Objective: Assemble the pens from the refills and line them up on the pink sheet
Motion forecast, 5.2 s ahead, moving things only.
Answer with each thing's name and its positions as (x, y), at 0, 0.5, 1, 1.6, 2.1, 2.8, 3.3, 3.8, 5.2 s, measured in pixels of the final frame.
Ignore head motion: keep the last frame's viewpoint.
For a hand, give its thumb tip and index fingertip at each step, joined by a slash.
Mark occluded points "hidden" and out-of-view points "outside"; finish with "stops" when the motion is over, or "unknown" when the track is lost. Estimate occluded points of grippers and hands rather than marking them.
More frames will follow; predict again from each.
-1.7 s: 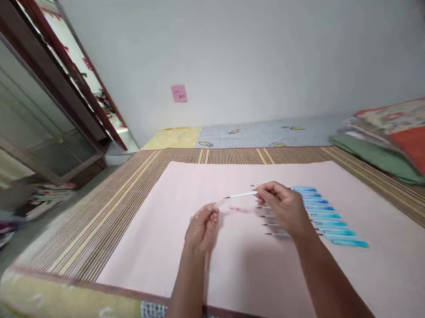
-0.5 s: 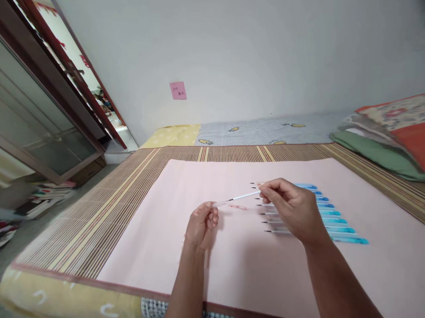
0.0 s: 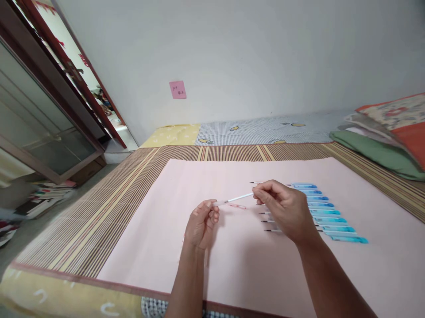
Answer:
white pen refill: (242, 197) (239, 198) (234, 199) (235, 198) (221, 192) (224, 192) (224, 193) (227, 199) hidden
clear pen tip section: (219, 203) (219, 204) (220, 205) (221, 205) (209, 202) (210, 203) (210, 202) (211, 204) (217, 203)
pink patterned pen barrel: (239, 207) (239, 207) (239, 207) (239, 207) (239, 208) (250, 188) (252, 188) (254, 194) (244, 194)
left hand: (213, 202)/(215, 202) (216, 204)/(217, 201) (226, 207)/(223, 202) (226, 206)/(224, 202) (211, 204)/(210, 200) (211, 201)/(210, 203) (212, 201)/(210, 202) (215, 203)/(213, 203) (221, 204)/(218, 195)
right hand: (256, 190)/(256, 196) (256, 189)/(257, 196) (246, 192)/(246, 199) (252, 187)/(245, 186) (244, 209)/(242, 212) (253, 189)/(252, 189) (256, 188)/(255, 188) (251, 194)/(250, 194) (240, 193)/(240, 197)

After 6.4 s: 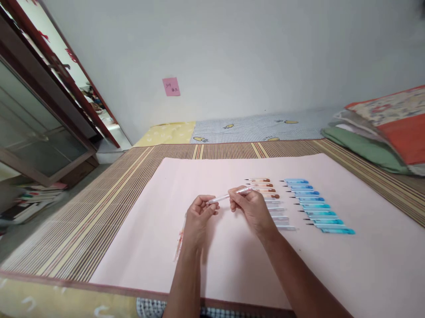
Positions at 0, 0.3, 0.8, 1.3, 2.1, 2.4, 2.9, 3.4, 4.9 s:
clear pen tip section: (211, 201) (212, 201) (212, 201) (210, 199) (207, 199) (202, 200) (211, 213) (211, 223) (209, 223)
pink patterned pen barrel: (236, 193) (237, 192) (237, 192) (236, 194) (234, 196) (227, 212) (220, 239) (212, 246) (211, 246)
left hand: (218, 204)/(214, 198) (210, 196)/(218, 204) (215, 199)/(217, 200) (213, 199)/(213, 200) (209, 199)/(210, 202) (205, 198)/(206, 201) (172, 195)/(178, 198) (170, 200)/(171, 201) (177, 201)/(178, 201)
right hand: (230, 192)/(229, 195) (230, 192)/(229, 196) (230, 192)/(229, 196) (228, 193)/(226, 197) (250, 185)/(223, 193) (229, 202)/(223, 206) (211, 232)/(219, 232) (207, 236)/(209, 223) (215, 226)/(211, 228)

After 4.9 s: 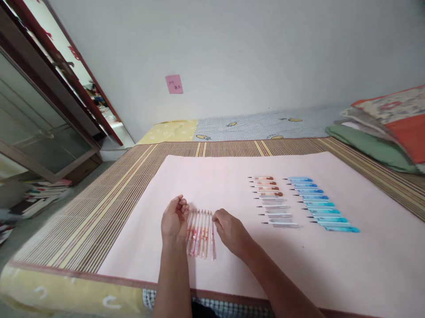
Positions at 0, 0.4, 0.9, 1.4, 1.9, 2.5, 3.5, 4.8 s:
right hand: (218, 222)/(214, 224) (221, 249)/(217, 251) (222, 249)/(218, 250) (217, 239)/(216, 239) (213, 260)/(216, 240) (207, 263)/(210, 243) (209, 260)/(210, 241) (217, 238)/(214, 237)

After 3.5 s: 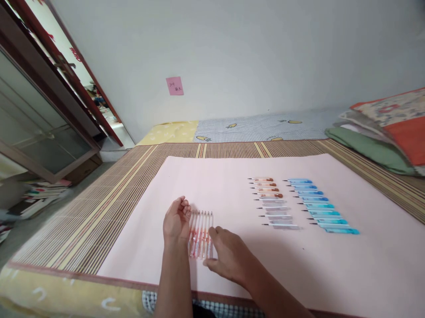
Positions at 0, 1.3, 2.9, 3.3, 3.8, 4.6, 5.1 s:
right hand: (209, 261)/(211, 242) (217, 239)/(214, 238) outside unknown

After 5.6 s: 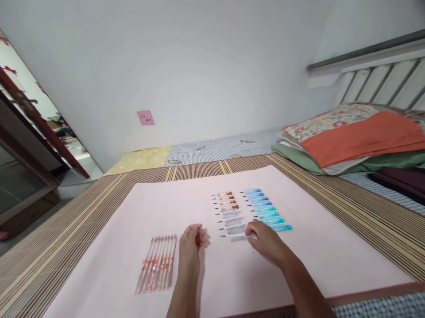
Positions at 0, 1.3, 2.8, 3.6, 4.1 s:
pale lavender pen barrel: (244, 237) (243, 228) (242, 246) stops
clear pen tip section: (227, 236) (219, 233) (213, 221) stops
left hand: (200, 226)/(202, 227) (222, 231)/(222, 231) (208, 224)/(208, 222) stops
right hand: (255, 240)/(250, 238) (234, 231)/(230, 228) (247, 213)/(246, 213) (246, 213)/(247, 217) (244, 214)/(244, 217)

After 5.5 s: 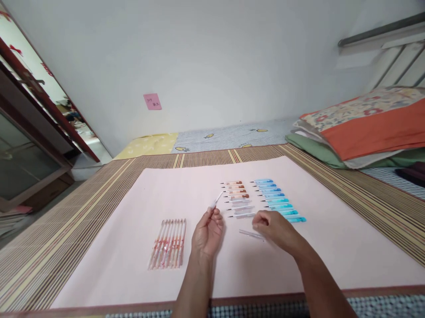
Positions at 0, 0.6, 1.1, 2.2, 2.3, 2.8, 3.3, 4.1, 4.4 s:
pale lavender pen barrel: (252, 234) (257, 207) (258, 203) (251, 210) stops
white pen refill: (218, 198) (225, 201) (232, 204) hidden hidden hidden hidden hidden hidden
clear pen tip section: (213, 207) (215, 206) (220, 209) (224, 213) stops
left hand: (213, 208)/(213, 208) (212, 209)/(213, 209) (217, 209)/(216, 212) (223, 209)/(222, 217) (224, 211)/(223, 214) (223, 208)/(224, 216) (224, 209)/(226, 216) (224, 209)/(225, 211) (229, 213)/(226, 209)
right hand: (255, 224)/(256, 227) (253, 209)/(253, 207) (259, 204)/(258, 200) (251, 211)/(250, 208) stops

